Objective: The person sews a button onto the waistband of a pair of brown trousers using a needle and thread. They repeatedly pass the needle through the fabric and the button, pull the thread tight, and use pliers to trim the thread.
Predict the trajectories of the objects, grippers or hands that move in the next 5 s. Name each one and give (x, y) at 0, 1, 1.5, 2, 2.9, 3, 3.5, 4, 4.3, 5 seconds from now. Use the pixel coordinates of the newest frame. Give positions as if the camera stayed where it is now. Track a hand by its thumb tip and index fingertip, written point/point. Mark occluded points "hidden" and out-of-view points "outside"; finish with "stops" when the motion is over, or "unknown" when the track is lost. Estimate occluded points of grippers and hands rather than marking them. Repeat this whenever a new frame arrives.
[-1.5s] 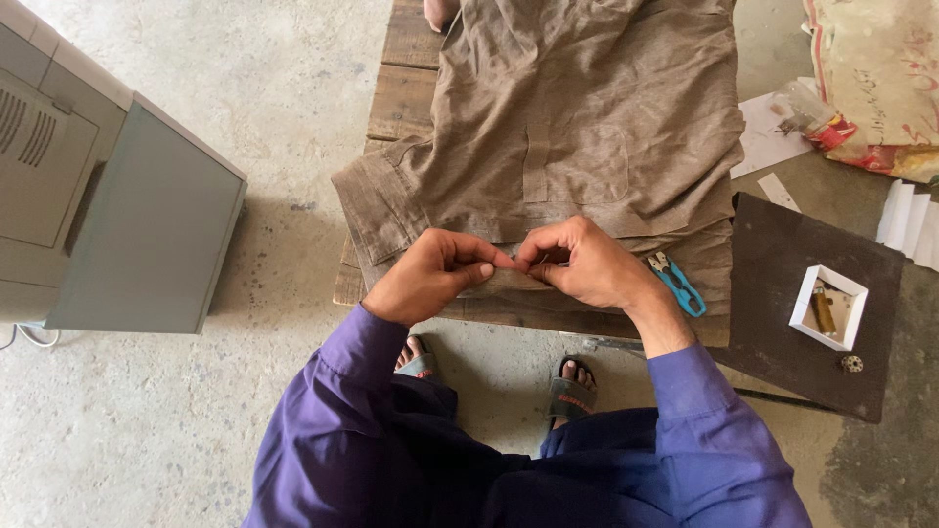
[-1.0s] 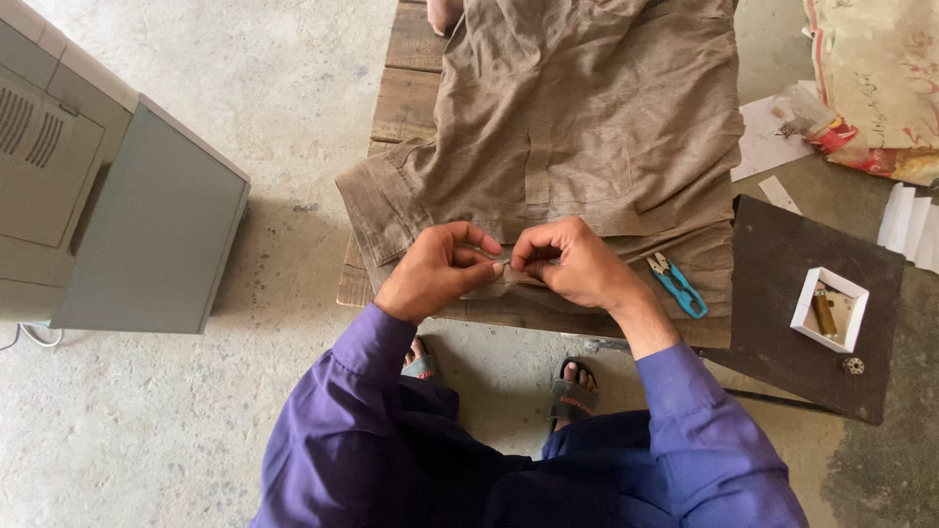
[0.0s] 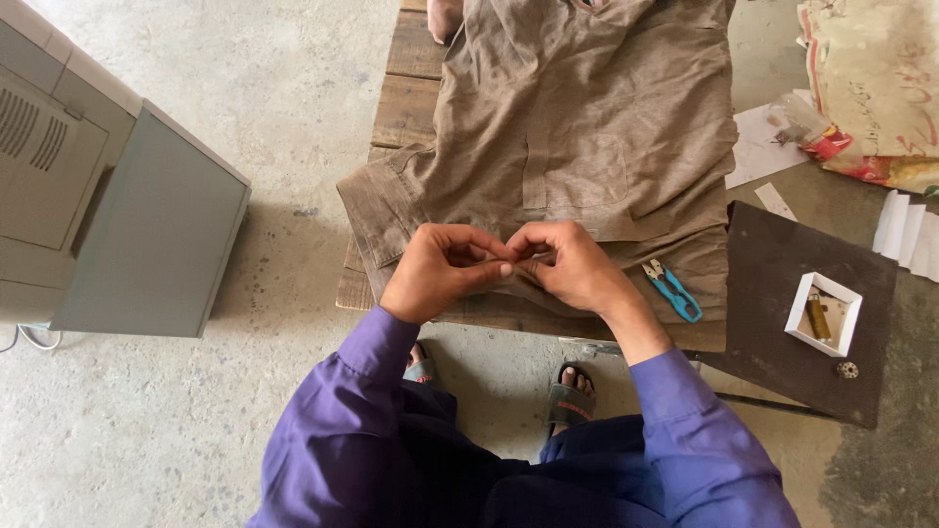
brown garment: (563, 161) (564, 156) (567, 155) (568, 154) (573, 154) (567, 150) (571, 149) (577, 132) (570, 129) (584, 125)
sewing needle with thread: (512, 263) (512, 264) (505, 268) (514, 265) (519, 256) (525, 253) (525, 251) (518, 244) (507, 239) (521, 236)
left hand: (504, 271)/(507, 257) (503, 271)/(500, 258) (496, 275)/(494, 263) (492, 278)/(493, 267) (510, 265)/(514, 254) (509, 262)/(513, 253) (516, 256)/(514, 245) (508, 249)/(507, 240) (498, 243)/(498, 234) (510, 242)/(511, 228)
right hand: (511, 267)/(506, 258) (523, 269)/(500, 257) (512, 270)/(502, 259) (526, 262)/(522, 252) (523, 250)/(524, 246) (532, 245)/(536, 236) (833, 247)/(839, 244) (835, 287)/(841, 279) (822, 283)/(829, 275) (828, 286)/(830, 281)

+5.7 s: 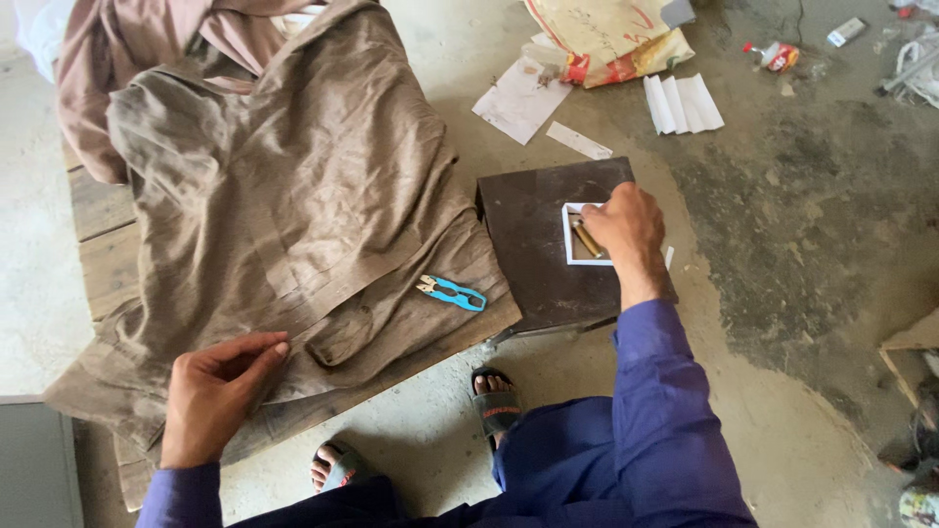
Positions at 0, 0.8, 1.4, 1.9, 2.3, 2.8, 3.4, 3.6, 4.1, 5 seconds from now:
brown garment: (291, 208) (268, 248) (247, 270) (214, 283) (211, 283) (213, 284) (213, 285) (213, 286) (215, 287) (224, 285)
sewing needle with thread: (291, 340) (278, 354) (267, 366) (245, 382) (244, 382) (245, 384) (245, 386) (245, 387) (248, 383) (228, 399)
small dark button: hidden (326, 295) (251, 374) (217, 397) (218, 396) (221, 395) (223, 395) (225, 395) (219, 394) (229, 397)
left hand: (278, 351)/(280, 338) (272, 364)/(275, 349) (254, 382)/(259, 366) (238, 395)/(243, 378) (242, 397)/(245, 379) (242, 399)/(246, 380) (242, 400)/(245, 381) (242, 399)/(245, 381) (246, 403)/(247, 384) (253, 406)/(248, 379)
right hand: (586, 208)/(600, 215) (332, 305)/(324, 279) (258, 385)/(250, 368) (223, 406)/(213, 390) (225, 404)/(214, 389) (228, 405)/(216, 390) (229, 404)/(217, 389) (230, 403)/(218, 389) (230, 400)/(221, 384) (222, 407)/(208, 398)

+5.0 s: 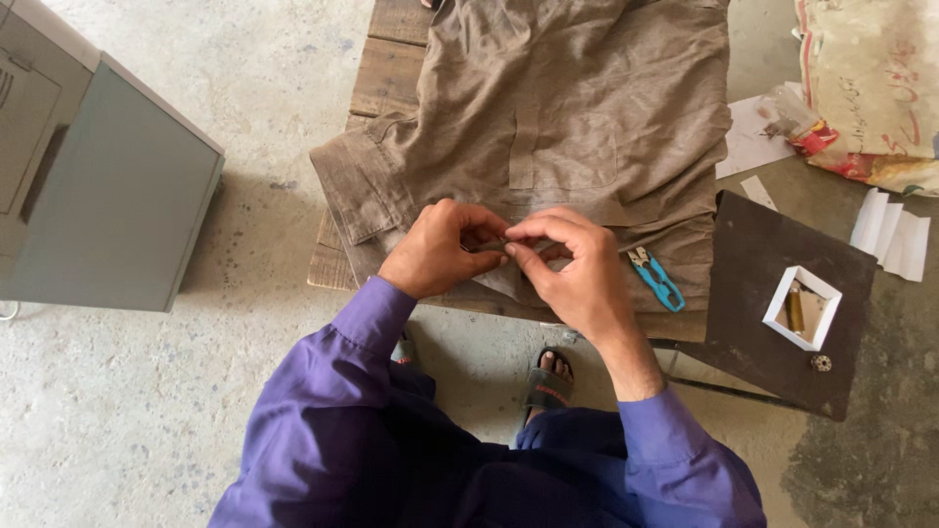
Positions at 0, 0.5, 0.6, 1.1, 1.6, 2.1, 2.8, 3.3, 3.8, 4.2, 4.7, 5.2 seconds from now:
sewing needle with thread: (502, 242) (500, 238) (501, 238) (499, 253) (499, 259) (503, 249) (622, 204) (583, 286) (560, 362) (557, 319) (553, 273) (549, 235)
left hand: (504, 260)/(507, 235) (501, 262)/(506, 230) (498, 261)/(502, 230) (488, 258)/(492, 249) (491, 259)/(493, 251) (487, 243)/(492, 233) (476, 234)/(483, 224) (483, 228)/(491, 220) (480, 222)/(485, 212) (488, 228)/(489, 220) (491, 239)/(489, 233) (504, 249)/(508, 241)
right hand: (511, 246)/(508, 231) (507, 246)/(509, 234) (507, 244)/(510, 235) (508, 262)/(506, 251) (504, 274)/(510, 274) (502, 269)/(516, 271) (640, 210)/(629, 209) (606, 300)/(590, 315) (576, 356)/(569, 380) (585, 330)/(564, 291) (578, 353)/(583, 356) (560, 237)/(558, 232)

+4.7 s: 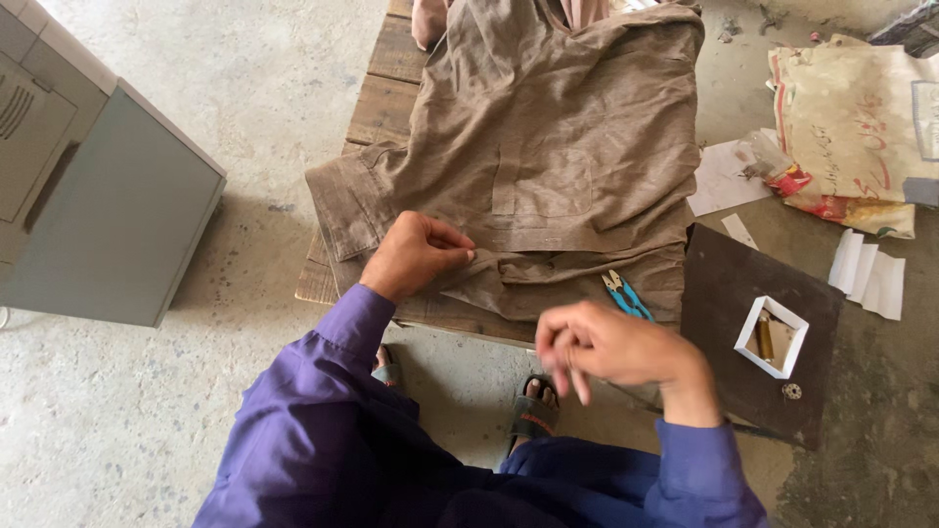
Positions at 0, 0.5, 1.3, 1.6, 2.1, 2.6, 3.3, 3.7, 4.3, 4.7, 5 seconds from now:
sewing needle with thread: (517, 285) (518, 251) (495, 254) stops
left hand: (468, 254)/(467, 250) (478, 263)/(483, 256) (474, 265)/(483, 254) (475, 263)/(486, 252) (476, 261)/(487, 251) (483, 259)/(492, 247) (486, 262)/(497, 250) (482, 262)/(494, 249) (485, 265)/(496, 255) (479, 262)/(491, 250) (480, 260)/(490, 251)
right hand: (541, 361)/(547, 366) (527, 253)/(526, 249) (503, 264)/(499, 264) (505, 265)/(498, 264) (504, 266)/(497, 264) (510, 266)/(500, 259) (505, 261)/(500, 258) (500, 261)/(498, 254) (501, 260)/(491, 253) (499, 254)/(494, 249) (490, 262)/(483, 252)

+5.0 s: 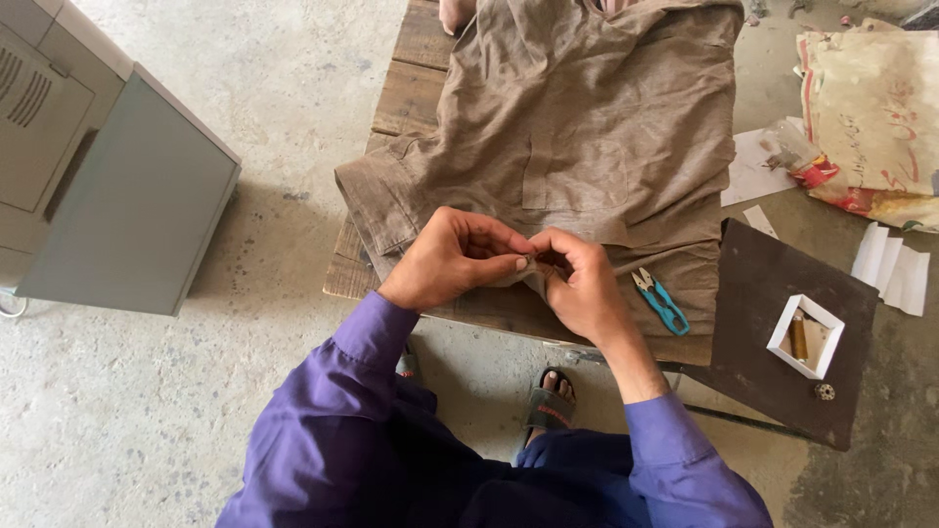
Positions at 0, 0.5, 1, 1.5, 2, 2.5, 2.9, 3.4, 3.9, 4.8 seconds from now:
small dark button: hidden hidden (523, 241) hidden hidden hidden (549, 235) (539, 242) (538, 241) (531, 249)
left hand: (520, 263)/(529, 253) (519, 263)/(528, 251) (511, 246)/(518, 233) (512, 253)/(525, 235) (510, 261)/(526, 242) (521, 263)/(523, 260) (522, 260)/(519, 259) (523, 260)/(520, 263) (520, 261)/(514, 264) (518, 259)/(514, 256)
right hand: (526, 264)/(520, 254) (535, 255)/(527, 247) (527, 255)/(534, 244) (526, 250)/(535, 240) (528, 254)/(534, 248) (529, 249)/(537, 243) (558, 238)/(552, 231) (553, 245)/(541, 234) (555, 244)/(542, 236) (537, 260)/(536, 241)

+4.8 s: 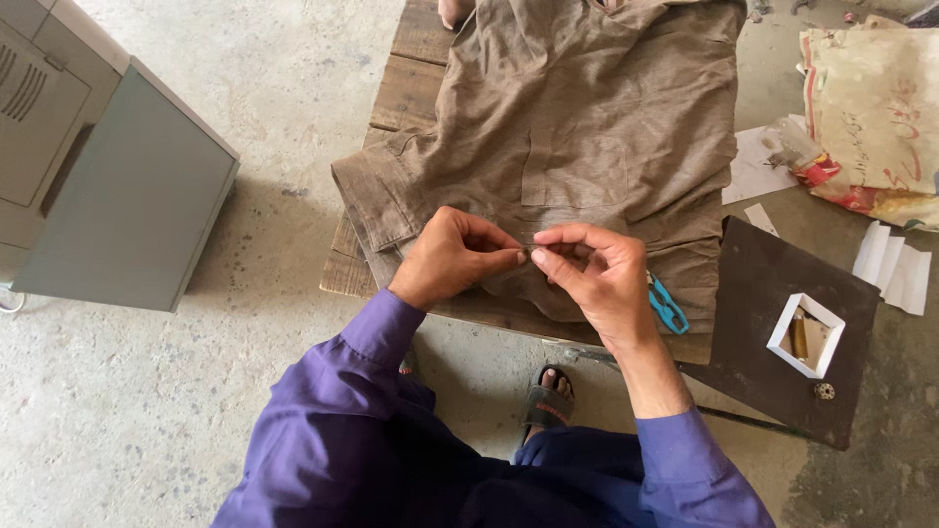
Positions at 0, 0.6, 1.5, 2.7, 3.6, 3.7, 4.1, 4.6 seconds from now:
sewing needle with thread: (528, 249) (519, 251) (521, 255) (516, 251) (612, 233) (604, 247) (581, 339) (540, 337)
left hand: (518, 257)/(514, 255) (513, 262)/(518, 253) (504, 262)/(515, 250) (513, 255)/(518, 252) (503, 248)/(507, 239) (499, 242)/(502, 231) (498, 229)/(501, 217) (499, 228)/(504, 217)
right hand: (538, 259)/(537, 240) (525, 258)/(522, 243) (527, 262)/(529, 255) (523, 257)/(526, 247) (637, 220)/(628, 216) (619, 230)/(605, 232) (603, 345)/(595, 353) (559, 340)/(548, 346)

